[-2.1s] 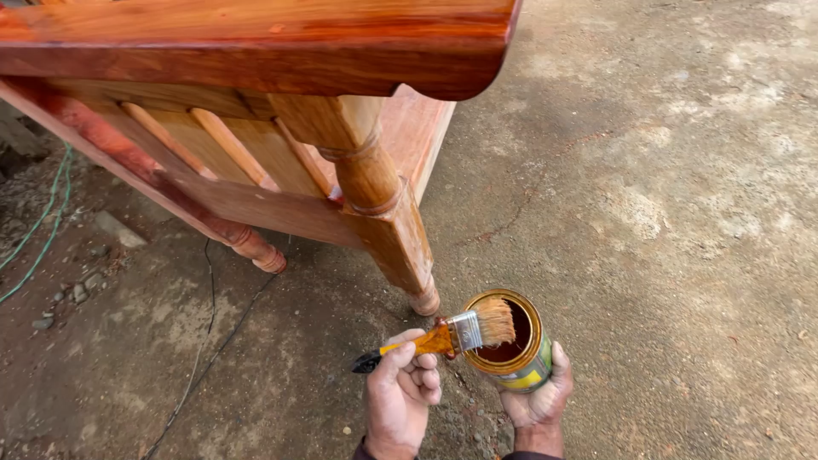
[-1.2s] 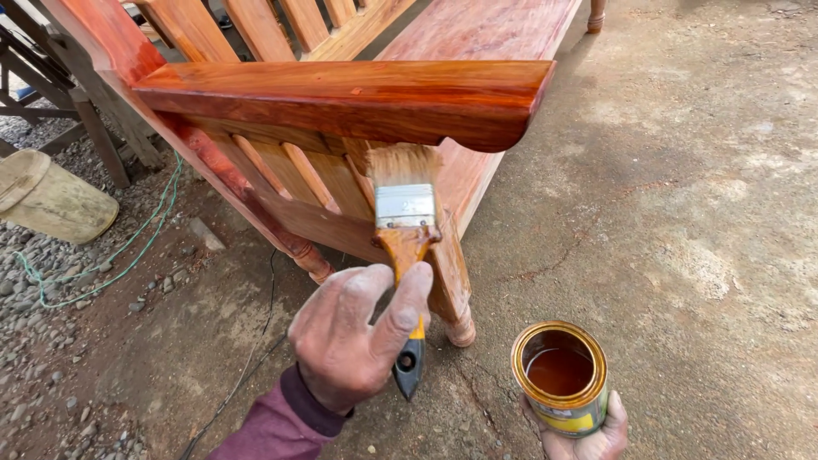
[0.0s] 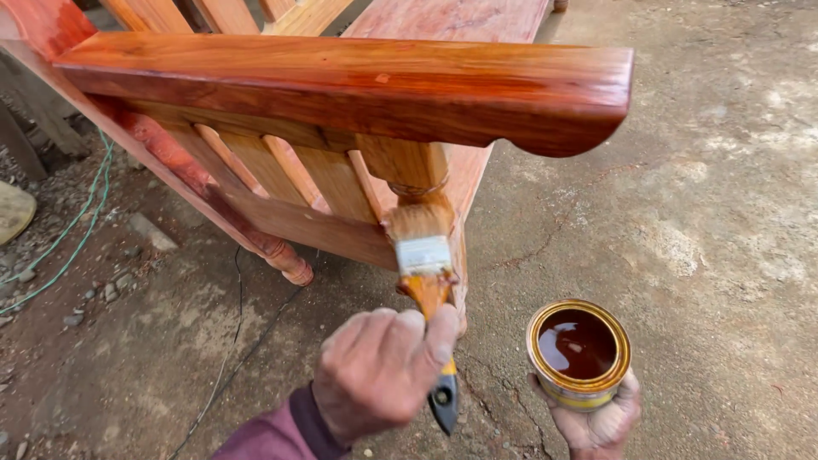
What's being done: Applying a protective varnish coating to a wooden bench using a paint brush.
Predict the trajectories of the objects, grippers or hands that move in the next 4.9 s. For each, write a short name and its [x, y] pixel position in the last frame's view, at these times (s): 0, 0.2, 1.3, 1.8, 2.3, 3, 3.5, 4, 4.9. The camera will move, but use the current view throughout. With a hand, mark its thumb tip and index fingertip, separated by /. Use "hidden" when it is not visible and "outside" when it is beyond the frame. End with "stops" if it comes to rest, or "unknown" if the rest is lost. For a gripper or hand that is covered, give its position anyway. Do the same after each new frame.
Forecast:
paint brush with orange and black handle: [429, 294] [514, 328] [490, 218] [436, 264] [575, 281] [520, 190] [508, 159] [492, 252] [538, 244]
open green and yellow varnish can: [579, 354] [573, 348] hidden hidden [595, 331] [591, 337] [592, 342] [594, 335] [592, 333]
left hand: [462, 344]/[459, 316] [527, 359]/[528, 334] [520, 256]/[506, 234] [440, 300]/[453, 257] [573, 321]/[589, 281] [554, 206]/[533, 213] [540, 185]/[518, 206] [525, 260]/[502, 271] [578, 253]/[552, 241]
right hand: [628, 368]/[588, 329] [629, 348]/[585, 320] unknown

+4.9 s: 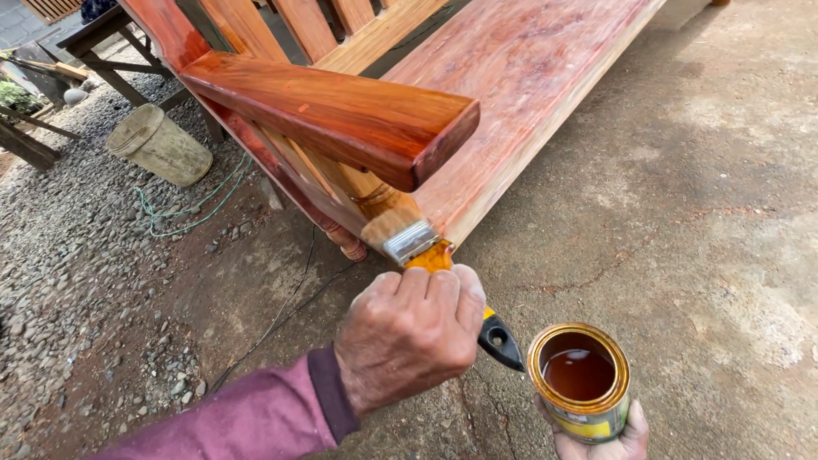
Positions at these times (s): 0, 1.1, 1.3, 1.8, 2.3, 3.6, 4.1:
paint brush with orange and black handle: [432, 264] [470, 190] [485, 195] [394, 283] [445, 286] [441, 277] [495, 239]
open green and yellow varnish can: [580, 381] hidden hidden [619, 386] [602, 376] [600, 385] [597, 386]
left hand: [468, 282]/[450, 265] [518, 189]/[489, 206] [532, 203]/[503, 214] [405, 304]/[398, 285] [460, 322]/[449, 310] [478, 287]/[456, 303] [528, 258]/[510, 252]

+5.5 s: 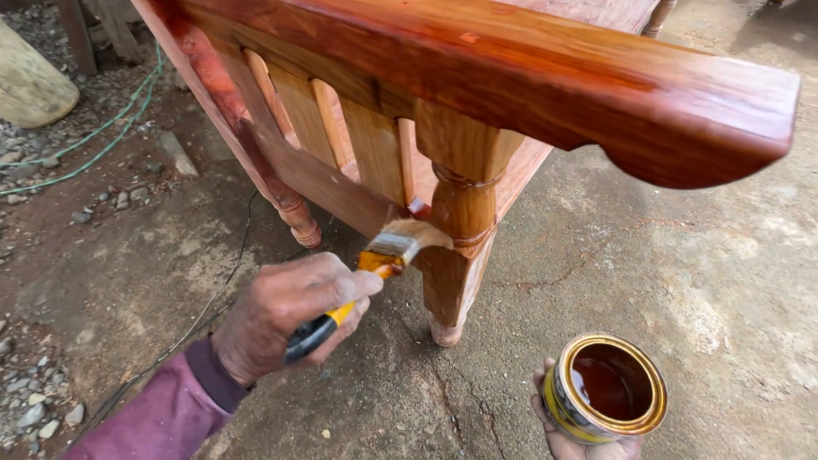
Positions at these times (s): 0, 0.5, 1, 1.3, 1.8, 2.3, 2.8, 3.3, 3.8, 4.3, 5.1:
paint brush with orange and black handle: [376, 270] [425, 341] [414, 360] [407, 306] [411, 334] [355, 301] [371, 301] [359, 222] [377, 301] [382, 311] [412, 290]
open green and yellow varnish can: [603, 388] [589, 407] [598, 427] [594, 425] [597, 406] [594, 394] [597, 413] [591, 408] [568, 400] [551, 401] [583, 416]
left hand: [364, 312]/[378, 288] [404, 371]/[417, 355] [415, 377]/[410, 371] [399, 333]/[401, 329] [402, 359]/[417, 347] [356, 341]/[361, 316] [360, 293]/[373, 289] [350, 211]/[363, 220] [367, 291]/[378, 294] [368, 307]/[380, 306] [402, 279]/[404, 284]
right hand: [637, 389]/[582, 356] [618, 391]/[565, 357] [618, 418]/[570, 385] [634, 439]/[574, 384] [628, 415]/[565, 369] [578, 373]/[549, 360] [575, 391]/[551, 370] [577, 393]/[547, 381] [549, 384]/[524, 370] [538, 380]/[509, 360] [560, 402]/[537, 386]

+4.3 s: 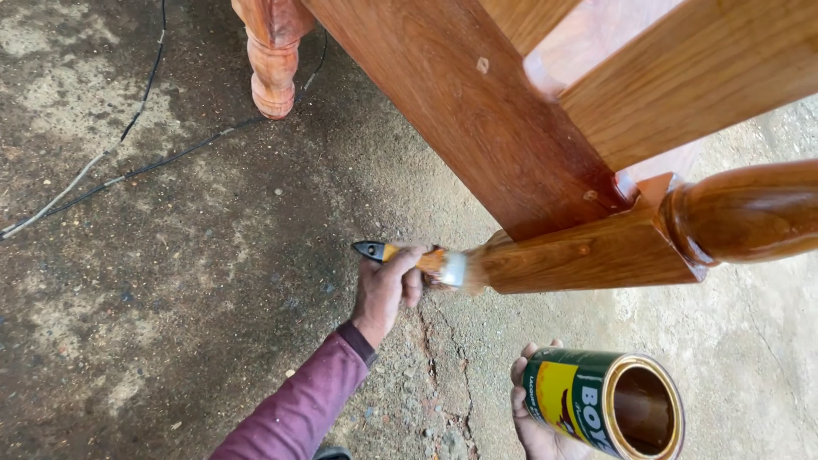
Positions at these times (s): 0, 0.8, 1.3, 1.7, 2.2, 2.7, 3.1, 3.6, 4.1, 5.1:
paint brush with orange and black handle: [426, 261] [454, 237] [466, 225] [470, 233] [431, 258] [430, 288] [421, 279] [430, 287] [414, 258] [416, 290]
open green and yellow varnish can: [602, 401] [594, 399] [581, 398] [580, 401] [589, 410] [623, 431] [632, 429] [624, 423] [618, 419] [617, 415]
left hand: [408, 252]/[420, 252] [441, 217]/[444, 225] [450, 207]/[457, 215] [454, 212]/[456, 217] [426, 250]/[422, 259] [416, 274]/[419, 280] [408, 269]/[412, 269] [427, 296]/[429, 293] [410, 266]/[411, 262] [402, 293]/[405, 288]
right hand: [584, 374]/[555, 346] [564, 377]/[547, 358] [560, 378]/[535, 357] [564, 383]/[537, 359] [571, 382]/[545, 359] [627, 414]/[580, 371] [638, 416]/[590, 371] [638, 421]/[587, 374] [634, 423]/[584, 376] [637, 428]/[575, 373]

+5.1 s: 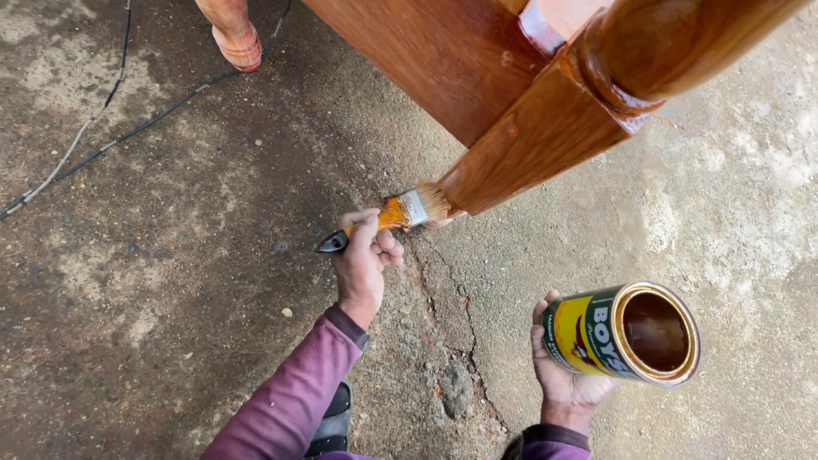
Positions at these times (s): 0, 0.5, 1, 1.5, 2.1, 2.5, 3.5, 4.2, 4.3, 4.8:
paint brush with orange and black handle: [387, 217] [389, 223] [403, 220] [392, 214] [449, 251] [428, 246] [447, 240] [460, 257] [469, 258] [492, 245]
left hand: [371, 220]/[377, 216] [376, 217]/[380, 214] [386, 215]/[390, 213] [369, 217]/[380, 214] [455, 284]/[454, 265] [433, 277]/[430, 258] [450, 265]/[453, 249] [467, 279]/[461, 267] [479, 284]/[472, 274] [496, 268]/[487, 269]
right hand: [642, 345]/[575, 295] [641, 341]/[583, 294] [645, 344]/[594, 290] [648, 346]/[596, 291] [653, 348]/[599, 290] [654, 351]/[595, 291] [649, 353]/[596, 293] [637, 353]/[608, 301] [638, 354]/[609, 301] [658, 373]/[611, 310]

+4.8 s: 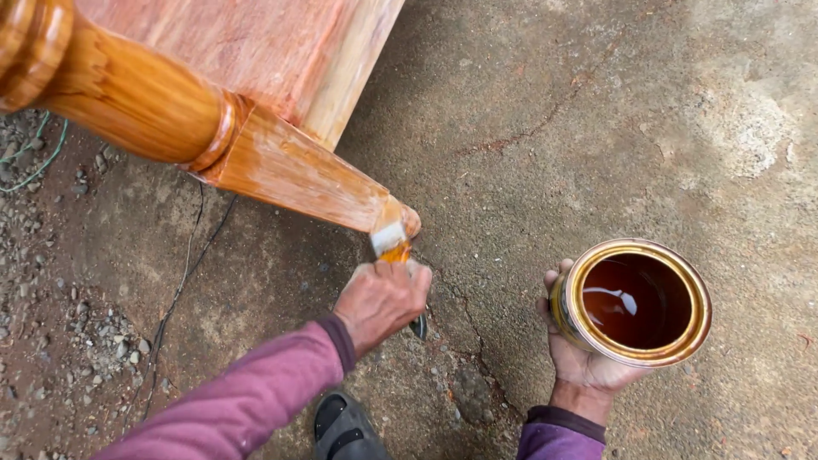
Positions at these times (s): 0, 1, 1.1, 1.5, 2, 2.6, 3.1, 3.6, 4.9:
paint brush with orange and black handle: [396, 257] [460, 170] [433, 192] [426, 184] [462, 161] [444, 207] [456, 189] [452, 176] [463, 147]
open green and yellow varnish can: [630, 304] [673, 312] [679, 319] [704, 327] [701, 324] [701, 314] [703, 318] [715, 321] [707, 320]
left hand: [411, 276]/[399, 281] [451, 189]/[439, 180] [452, 183]/[446, 167] [444, 178]/[435, 158] [449, 175]/[442, 165] [459, 193]/[453, 181] [445, 195]/[438, 192] [448, 192]/[443, 180] [453, 159]/[446, 155]
right hand: [680, 344]/[603, 270] [729, 362]/[657, 280] [743, 365]/[687, 281] [772, 370]/[704, 286] [769, 365]/[707, 282] [765, 354]/[693, 275] [762, 360]/[697, 286] [776, 365]/[704, 291] [771, 366]/[701, 290]

